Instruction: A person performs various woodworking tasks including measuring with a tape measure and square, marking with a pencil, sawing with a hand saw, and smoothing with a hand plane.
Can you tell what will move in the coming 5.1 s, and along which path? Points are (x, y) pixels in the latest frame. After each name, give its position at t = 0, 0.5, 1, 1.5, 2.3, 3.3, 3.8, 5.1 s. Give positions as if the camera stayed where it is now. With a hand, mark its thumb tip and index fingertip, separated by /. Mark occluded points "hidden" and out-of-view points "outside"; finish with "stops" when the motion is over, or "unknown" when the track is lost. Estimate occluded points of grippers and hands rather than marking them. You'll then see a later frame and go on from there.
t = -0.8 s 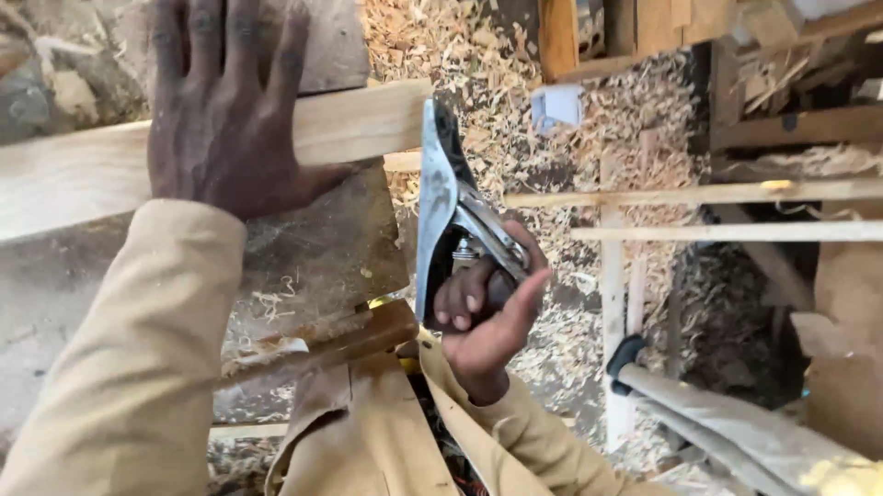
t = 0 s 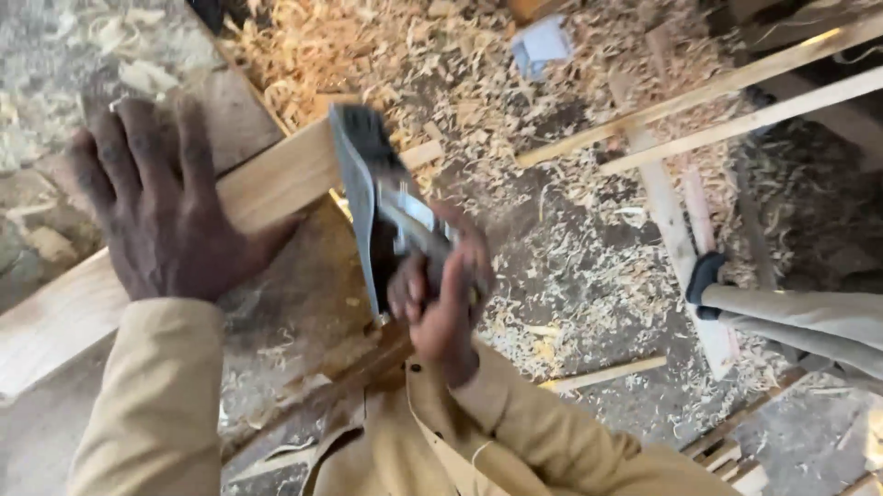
metal hand plane: (386, 214) (413, 201) (383, 117) (387, 195) (427, 226) (503, 303) (462, 275) (430, 350)
short pale wooden plank: (159, 255) (162, 270) (157, 273) (151, 276) (153, 237) (43, 333) (150, 294) (224, 202)
right hand: (457, 254)/(425, 213) (500, 182)/(449, 182) (450, 129)/(426, 171) (467, 182)/(421, 172) (486, 217)/(457, 231) (550, 292)/(527, 292) (538, 273)/(493, 258) outside/(455, 425)

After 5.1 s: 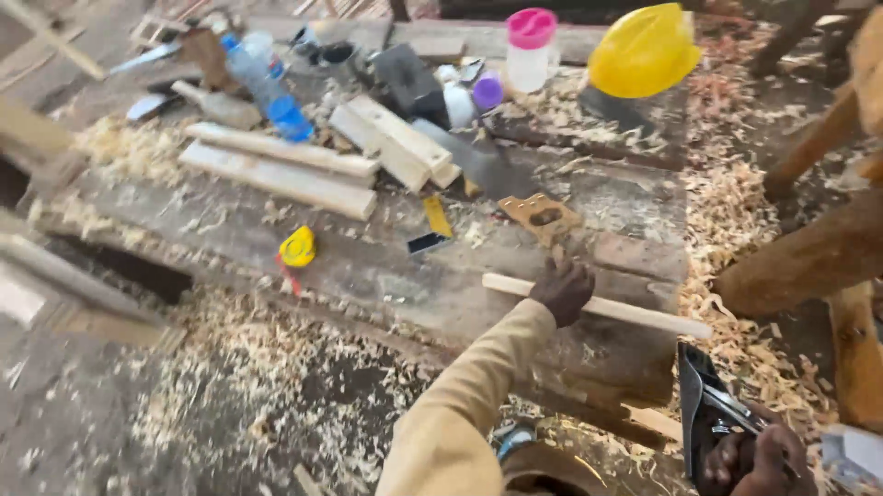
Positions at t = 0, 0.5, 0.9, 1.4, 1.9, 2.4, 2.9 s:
metal hand plane: (715, 420) (621, 302) (566, 178) stops
short pale wooden plank: (596, 306) (443, 298) (382, 292) (384, 179) (379, 152) stops
hand saw with wooden handle: (494, 179) (494, 179) (494, 179) (481, 169) (472, 161) (471, 157) (461, 136)
left hand: (576, 302)/(589, 279) (425, 296)/(423, 310) (353, 270)/(363, 281) (360, 163)/(365, 172) (421, 205)/(405, 179) (407, 197)/(398, 185) (312, 229)/(290, 221)
right hand: (775, 426)/(753, 413) (616, 290)/(610, 281) (509, 209)/(518, 184) (484, 224)/(484, 217) (497, 224)/(499, 225) (522, 219)/(543, 221) (455, 236)/(470, 216)

